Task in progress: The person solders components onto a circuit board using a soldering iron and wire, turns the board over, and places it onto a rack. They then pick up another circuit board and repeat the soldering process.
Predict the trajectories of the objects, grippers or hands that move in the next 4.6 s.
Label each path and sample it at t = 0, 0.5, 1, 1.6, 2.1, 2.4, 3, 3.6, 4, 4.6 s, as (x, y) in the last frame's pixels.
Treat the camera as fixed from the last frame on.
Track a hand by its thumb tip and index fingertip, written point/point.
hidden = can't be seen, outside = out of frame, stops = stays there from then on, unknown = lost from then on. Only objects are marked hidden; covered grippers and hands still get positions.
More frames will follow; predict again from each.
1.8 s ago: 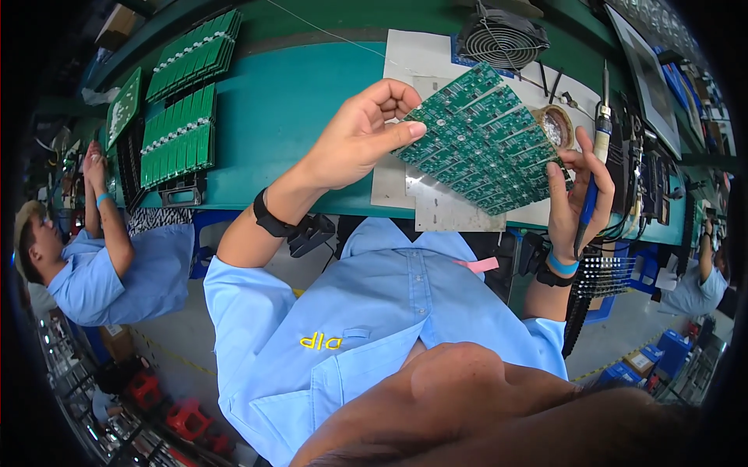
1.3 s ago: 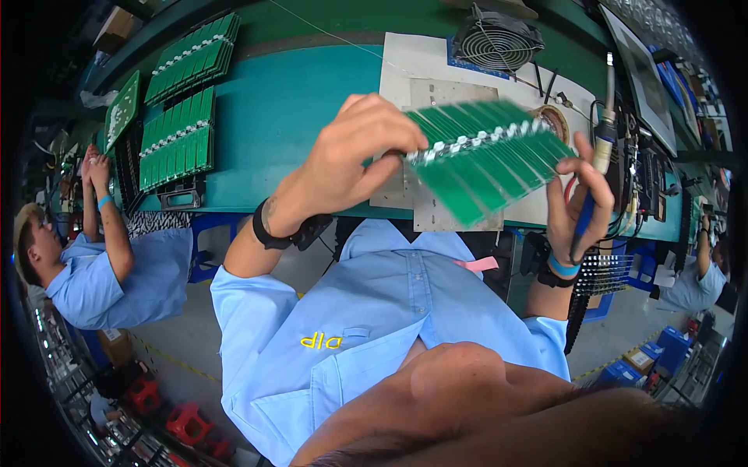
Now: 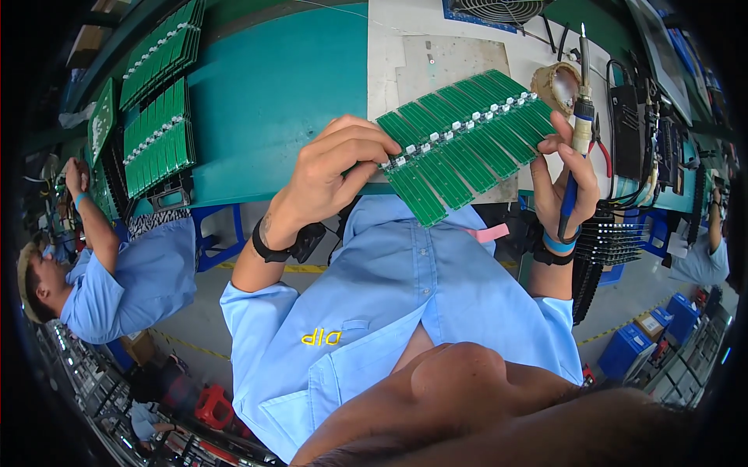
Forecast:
green circuit board panel: (464, 138) (464, 139) (459, 134) (468, 134) (469, 131) (471, 130) (463, 141) (470, 140) (482, 145) (460, 141)
blue-handled soldering iron: (582, 131) (570, 127) (558, 124) (547, 117) (545, 111) (547, 111) (568, 129) (584, 128) (625, 129) (531, 144)
left hand: (376, 163)/(381, 160) (377, 166)/(382, 161) (365, 164)/(369, 161) (356, 164)/(366, 161) (354, 165)/(361, 162) (358, 163)/(366, 161) (383, 176)/(390, 169) (383, 170)/(391, 164) (404, 159)/(402, 136) (410, 125)/(415, 118)

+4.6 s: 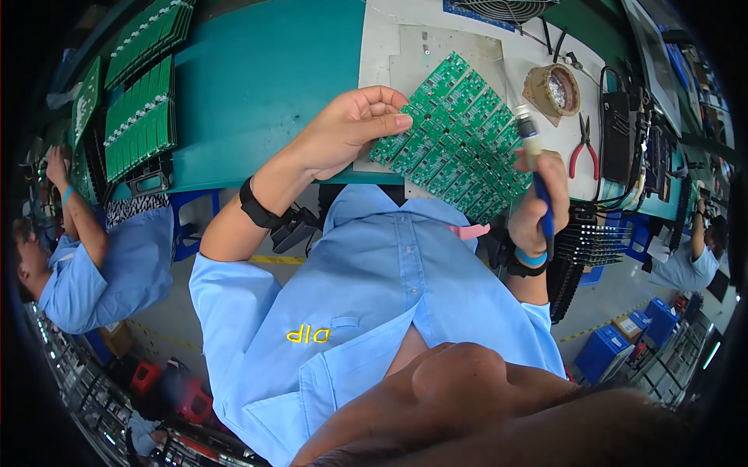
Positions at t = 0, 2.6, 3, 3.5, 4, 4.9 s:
green circuit board panel: (458, 138) (452, 135) (452, 136) (452, 135) (452, 136) (489, 164)
blue-handled soldering iron: (532, 147) (474, 172) (474, 172) (474, 172) (479, 173) (624, 161)
right hand: (531, 207)/(531, 158) (474, 190)/(481, 173) unknown

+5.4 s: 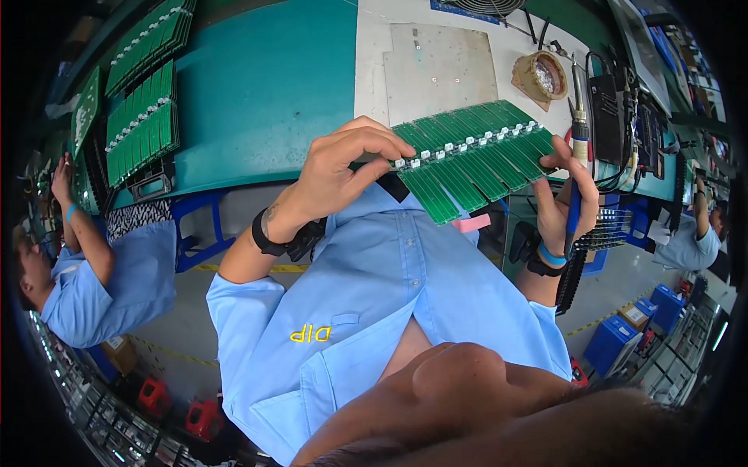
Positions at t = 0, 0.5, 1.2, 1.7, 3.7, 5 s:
green circuit board panel: (470, 152) (473, 153) (484, 153) (472, 105) (455, 101) (482, 84)
blue-handled soldering iron: (580, 147) (586, 146) (596, 144) (585, 60) hidden (607, 114)
left hand: (387, 164)/(397, 157) (388, 170)/(399, 164) (390, 168)/(400, 159) (390, 119)/(389, 101) (394, 111)/(393, 102) (395, 87)/(376, 48)

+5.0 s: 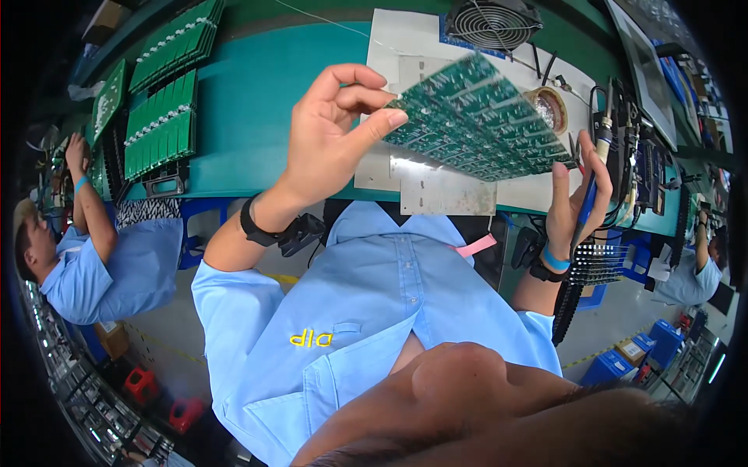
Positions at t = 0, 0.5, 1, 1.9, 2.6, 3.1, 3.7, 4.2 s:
green circuit board panel: (479, 120) (470, 152) (452, 153) (453, 108) (445, 125) (442, 149) (433, 156) (436, 152)
blue-handled soldering iron: (602, 149) (593, 144) (575, 144) (576, 134) (557, 113) (557, 113) (563, 120) (491, 175)
left hand: (396, 120)/(381, 82) (392, 149)/(385, 137) (379, 158)/(370, 163) (332, 115)/(290, 95) (352, 100)/(333, 69) (366, 108)/(353, 77) (386, 105)/(379, 87) (396, 103)/(386, 84)
right hand: (561, 164)/(591, 150) (544, 161)/(578, 145) (530, 162)/(562, 140) (586, 157)/(581, 137) (567, 162)/(539, 135) (551, 194)/(510, 174) (580, 164)/(563, 144) (510, 211)/(517, 186)

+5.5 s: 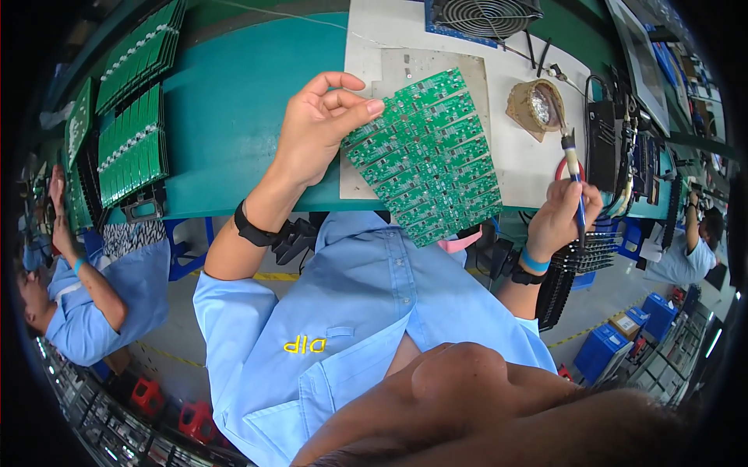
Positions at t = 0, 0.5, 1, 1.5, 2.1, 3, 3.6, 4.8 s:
green circuit board panel: (425, 155) (428, 157) (435, 171) (497, 195) (566, 219) (569, 263) (571, 251) hidden
blue-handled soldering iron: (572, 160) (558, 119) (554, 102) stops
left hand: (373, 107)/(361, 86) (362, 103)/(354, 84) (377, 106)/(370, 86) (444, 130)/(444, 98) (405, 225)/(402, 221) (362, 141)/(358, 129) (362, 144)/(356, 135) (359, 154)/(354, 147)
right hand: (576, 196)/(580, 177) (575, 168)/(557, 138) (504, 194)/(487, 170) (506, 239)/(509, 214) (564, 252)/(570, 238) (575, 273)/(572, 271) (582, 255)/(577, 255) (513, 197)/(522, 184)

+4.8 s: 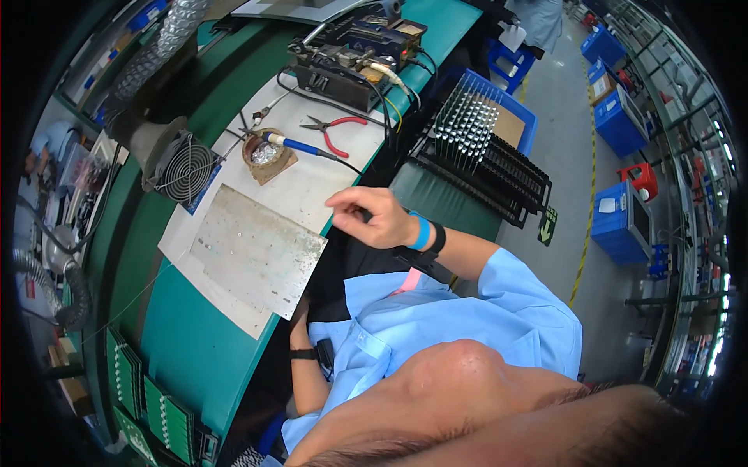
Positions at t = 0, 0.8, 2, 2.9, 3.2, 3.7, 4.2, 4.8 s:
green circuit board panel: (167, 418) (167, 418) (167, 418) (167, 418) (167, 418) (161, 415) (191, 412) (240, 315)
gray metal plate: (258, 249) (258, 249) (258, 249) (258, 249) (258, 249) (258, 249) (252, 245) (252, 209)
left hand: (305, 288)/(299, 287) (191, 416)/(188, 409) (183, 448)/(185, 448) (184, 454)/(183, 455) (181, 455)/(181, 454) (181, 458)/(180, 457) (197, 453)/(191, 448) (194, 347)/(190, 340)
right hand: (343, 212)/(336, 197) (320, 180)/(313, 176) unknown

